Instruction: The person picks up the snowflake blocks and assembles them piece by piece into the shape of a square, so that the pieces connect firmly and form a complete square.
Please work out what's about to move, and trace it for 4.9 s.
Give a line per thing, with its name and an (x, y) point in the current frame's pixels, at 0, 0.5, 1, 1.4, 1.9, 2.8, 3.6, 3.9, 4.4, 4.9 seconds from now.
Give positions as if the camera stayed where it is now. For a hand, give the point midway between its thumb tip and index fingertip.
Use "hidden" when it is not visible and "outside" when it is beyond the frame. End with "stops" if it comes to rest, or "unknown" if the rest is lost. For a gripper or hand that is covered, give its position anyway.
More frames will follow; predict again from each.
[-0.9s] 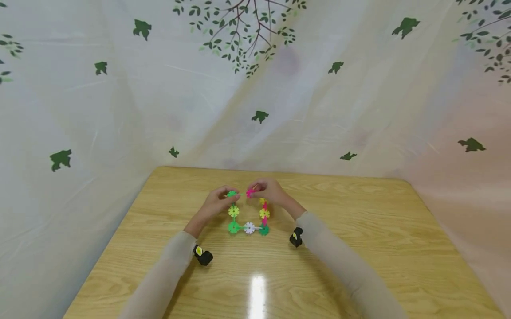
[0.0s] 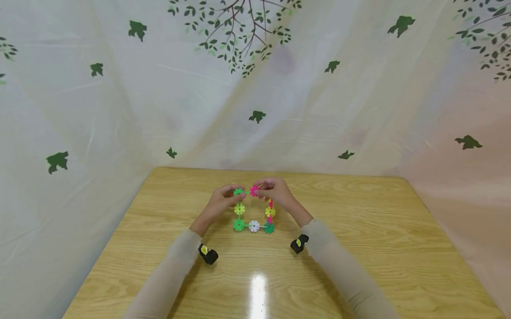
multicolored snowflake block square frame: (255, 213) (257, 214) (256, 215) (249, 220) (246, 226) (245, 227) (247, 225) (250, 225) (256, 218) (257, 217)
pink snowflake block: (255, 191) (254, 193) (252, 195) (245, 202) (242, 207) (241, 209) (245, 207) (248, 205) (251, 199) (252, 198)
red snowflake block: (230, 196) (230, 196) (230, 196) (230, 196) (230, 196) (229, 196) (247, 195) (254, 196) (261, 192) (262, 194)
left hand: (246, 192) (248, 195) (245, 198) (237, 203) (234, 207) (233, 208) (239, 205) (243, 203) (246, 198) (247, 197)
right hand: (255, 188) (255, 191) (251, 193) (245, 192) (235, 192) (230, 198) (247, 199) (254, 198) (261, 194) (262, 196)

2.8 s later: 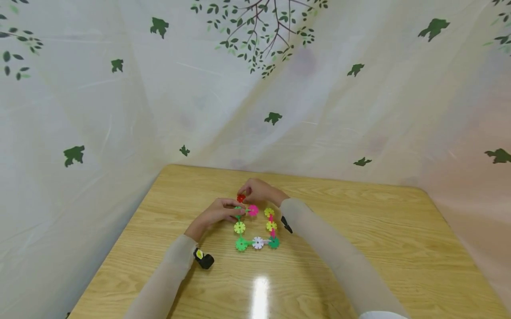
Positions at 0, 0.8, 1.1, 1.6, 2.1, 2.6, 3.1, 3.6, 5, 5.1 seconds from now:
multicolored snowflake block square frame: (256, 229) (258, 228) (261, 227) (267, 221) (268, 220) (272, 220) stops
pink snowflake block: (253, 211) (257, 209) (260, 208) (263, 201) (264, 200) (268, 200) stops
red snowflake block: (241, 198) (259, 197) (266, 199) (274, 195) (275, 197) (276, 198) (276, 199) stops
left hand: (244, 210) (251, 206) (255, 205) (258, 200) (259, 199) (264, 201) (268, 201) (270, 203) stops
right hand: (242, 199) (259, 201) (266, 201) (273, 196) (275, 199) (274, 199) (276, 201) (276, 202) (283, 197) (285, 197)

